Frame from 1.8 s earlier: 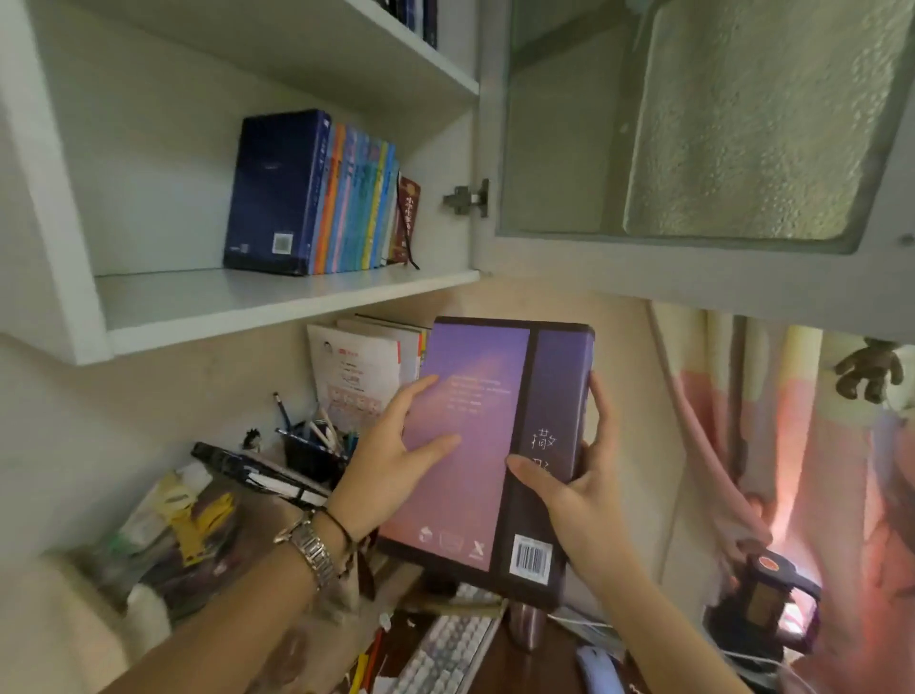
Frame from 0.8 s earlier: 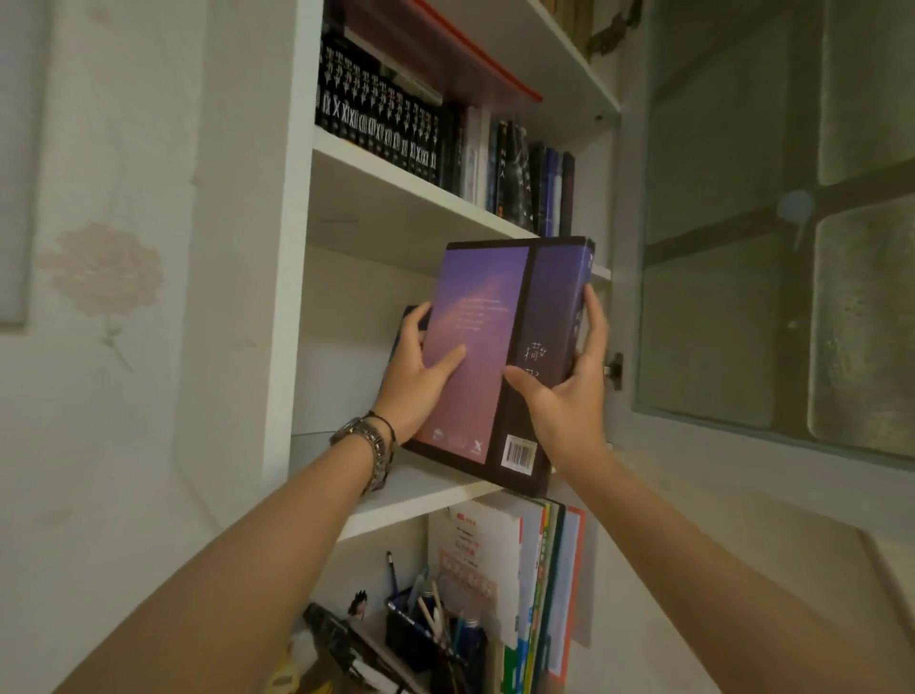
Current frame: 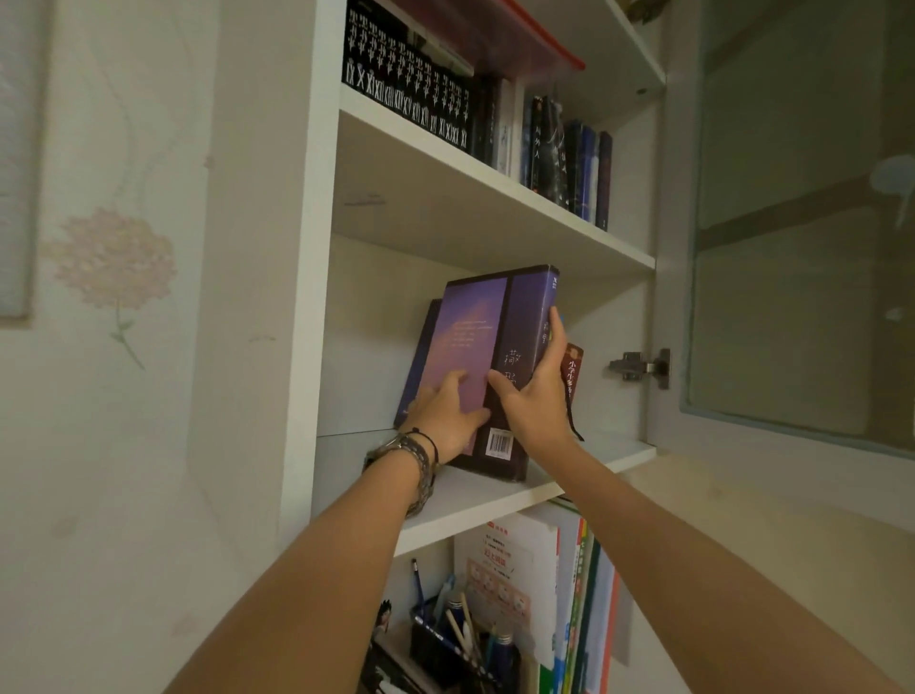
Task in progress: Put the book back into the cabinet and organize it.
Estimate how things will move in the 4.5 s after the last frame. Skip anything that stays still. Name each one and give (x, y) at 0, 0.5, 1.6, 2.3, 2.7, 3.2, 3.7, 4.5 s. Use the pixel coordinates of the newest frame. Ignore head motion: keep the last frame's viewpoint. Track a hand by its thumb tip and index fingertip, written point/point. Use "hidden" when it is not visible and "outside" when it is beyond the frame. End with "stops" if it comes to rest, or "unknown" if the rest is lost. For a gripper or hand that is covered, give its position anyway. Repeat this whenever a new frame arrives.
pink-purple book with dark border: (483, 369) (479, 370) (448, 364) (450, 361) (453, 370) (473, 401) hidden hidden
left hand: (489, 405)/(463, 367) (481, 433)/(462, 388) (476, 435)/(456, 400) (470, 433)/(460, 407) (521, 451)/(508, 435) outside outside unknown
right hand: (490, 372)/(547, 307) (486, 377)/(538, 318) (456, 447)/(485, 359) (482, 454)/(493, 400) (633, 501)/(635, 473) outside unknown

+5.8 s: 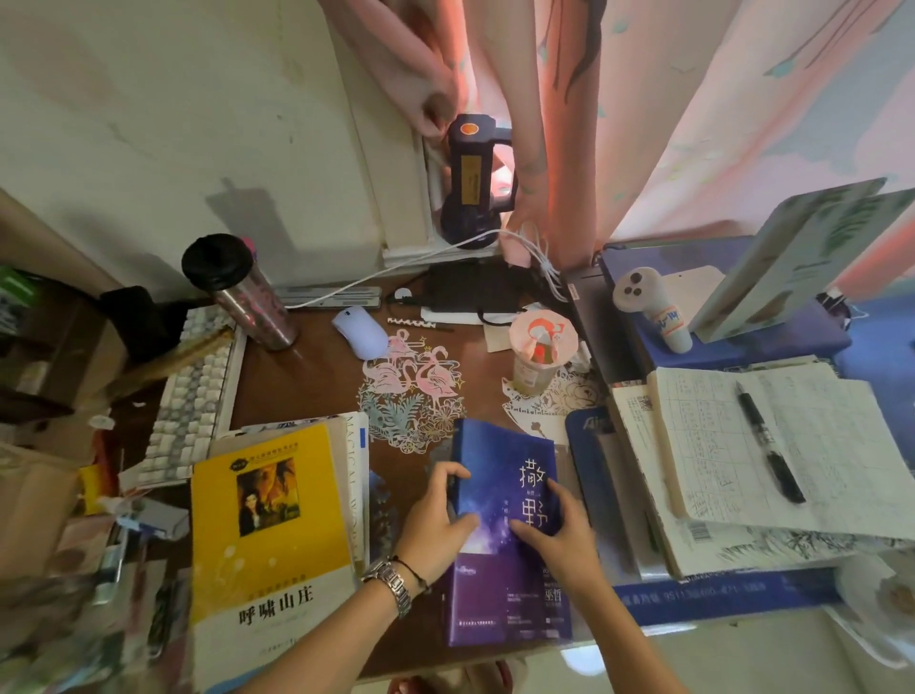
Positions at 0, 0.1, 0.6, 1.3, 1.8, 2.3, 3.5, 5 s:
blue-purple book with maroon band: (506, 529) (493, 525) (449, 481) (465, 489) (461, 501) (376, 452) hidden hidden
left hand: (473, 513)/(470, 477) (470, 509)/(469, 471) (453, 459)/(451, 411) (439, 490)/(461, 472) (422, 492)/(438, 477) (366, 442)/(352, 396) unknown
right hand: (503, 524)/(540, 478) (490, 515)/(525, 474) (448, 467)/(460, 438) (455, 485)/(481, 409) (484, 488)/(497, 418) (427, 424)/(445, 333) unknown

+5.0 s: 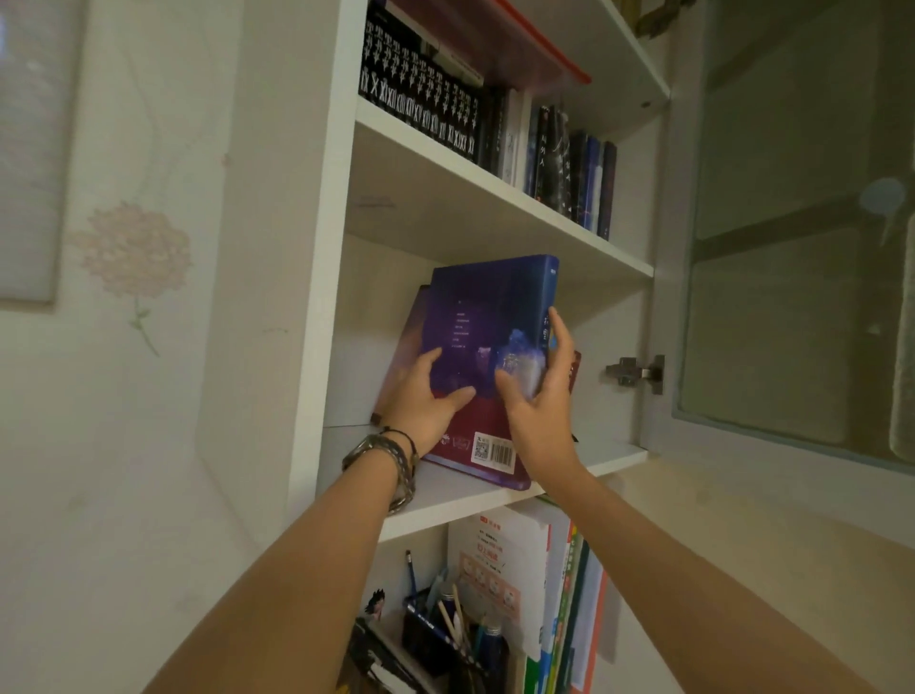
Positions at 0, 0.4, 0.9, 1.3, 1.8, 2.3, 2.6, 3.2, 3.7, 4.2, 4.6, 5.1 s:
blue-purple book with maroon band: (483, 366) (488, 373) (477, 369) (466, 368) (432, 361) (432, 364) (431, 362) (444, 385) stops
left hand: (472, 383)/(440, 340) (482, 417)/(444, 359) (469, 423)/(447, 370) (453, 417)/(436, 368) (443, 412)/(435, 374) (445, 412)/(432, 375) (469, 429)/(446, 382) (634, 607)/(620, 571) outside outside outside outside
right hand: (501, 370)/(544, 313) (486, 421)/(544, 347) (472, 416)/(521, 343) (470, 443)/(508, 348) (441, 436)/(470, 352) (450, 432)/(465, 384) (549, 460)/(548, 437) (711, 652)/(711, 616) outside outside outside outside

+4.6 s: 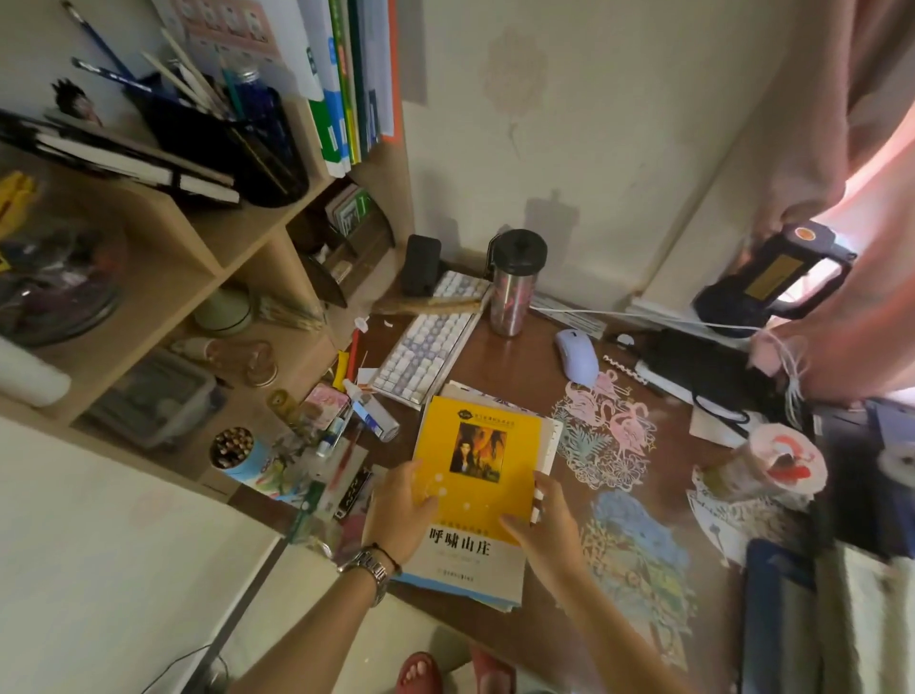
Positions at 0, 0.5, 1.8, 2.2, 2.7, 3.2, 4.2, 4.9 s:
yellow book and Touch Mark pad bundle: (469, 497) (491, 498) (477, 467) (488, 501) (496, 514) (511, 534) (431, 270) hidden
left hand: (439, 490)/(424, 457) (469, 505)/(456, 468) (466, 451)/(470, 384) (497, 502)/(480, 440) (502, 554)/(495, 492) (509, 560)/(503, 522) (414, 290)/(331, 153) unknown
right hand: (502, 516)/(528, 476) (511, 524)/(544, 482) (492, 463)/(516, 430) (483, 471)/(508, 415) (483, 487)/(516, 411) (522, 497)/(523, 432) (507, 267)/(587, 104) unknown

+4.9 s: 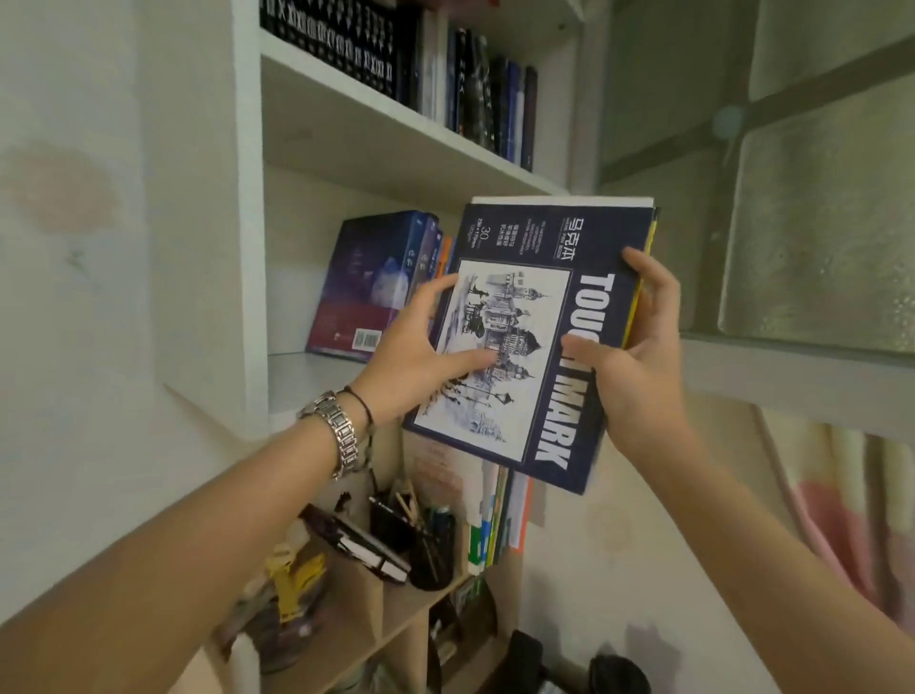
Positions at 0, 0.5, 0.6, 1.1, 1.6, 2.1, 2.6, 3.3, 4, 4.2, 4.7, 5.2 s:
yellow book and Touch Mark pad bundle: (529, 336) (436, 281) (428, 281) (396, 285) (389, 294) (390, 290) (354, 286) (354, 284) (354, 285) (354, 285) (357, 304) hidden
left hand: (498, 352)/(462, 273) (445, 313)/(389, 248) (441, 313)/(383, 254) (407, 339)/(381, 297) (399, 352)/(389, 317) (391, 302)/(387, 280) (359, 327)/(344, 300) (387, 332)/(366, 306) (387, 332)/(368, 310) (413, 332)/(394, 310) (493, 463)/(490, 436) outside
right hand: (567, 348)/(617, 258) (468, 285)/(495, 210) (457, 287)/(481, 214) (419, 289)/(435, 227) (417, 327)/(452, 259) (417, 337)/(432, 269) (385, 332)/(400, 275) (381, 346)/(396, 277) (428, 357)/(434, 329) (487, 371)/(492, 350) (547, 486)/(552, 461) outside

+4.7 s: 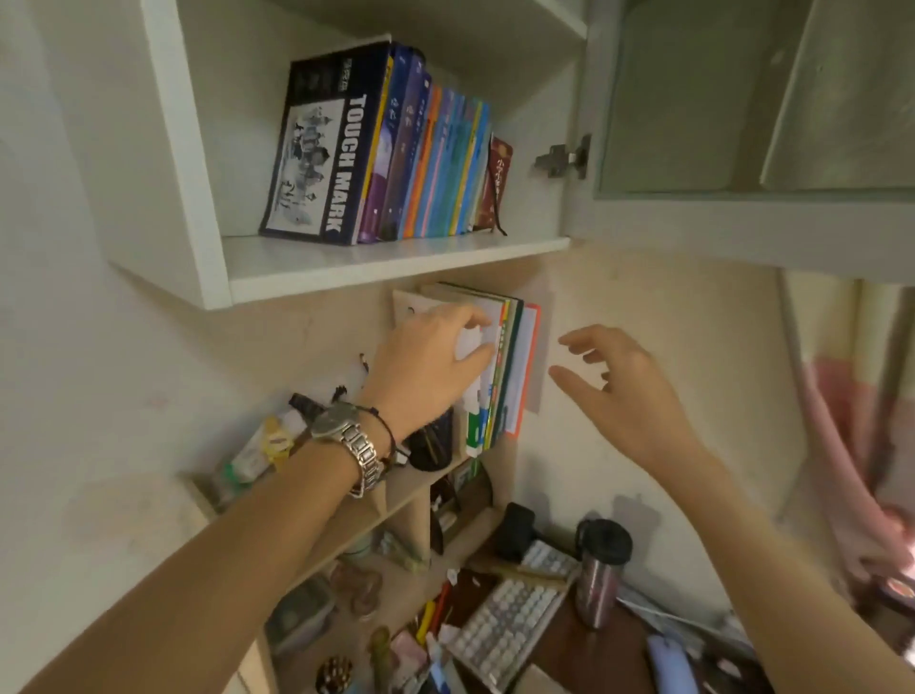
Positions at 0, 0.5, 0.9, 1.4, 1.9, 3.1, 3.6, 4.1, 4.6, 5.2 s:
tan kraft-paper notebook: (540, 683) (540, 683) outside outside outside outside outside outside outside (627, 503)
left hand: (497, 339)/(492, 312) (505, 613)/(504, 588) outside outside outside outside/(577, 687) outside outside outside (552, 465)/(517, 399)
right hand: (555, 364)/(561, 338) (614, 653)/(618, 620) outside outside outside outside outside outside outside (621, 487)/(686, 405)

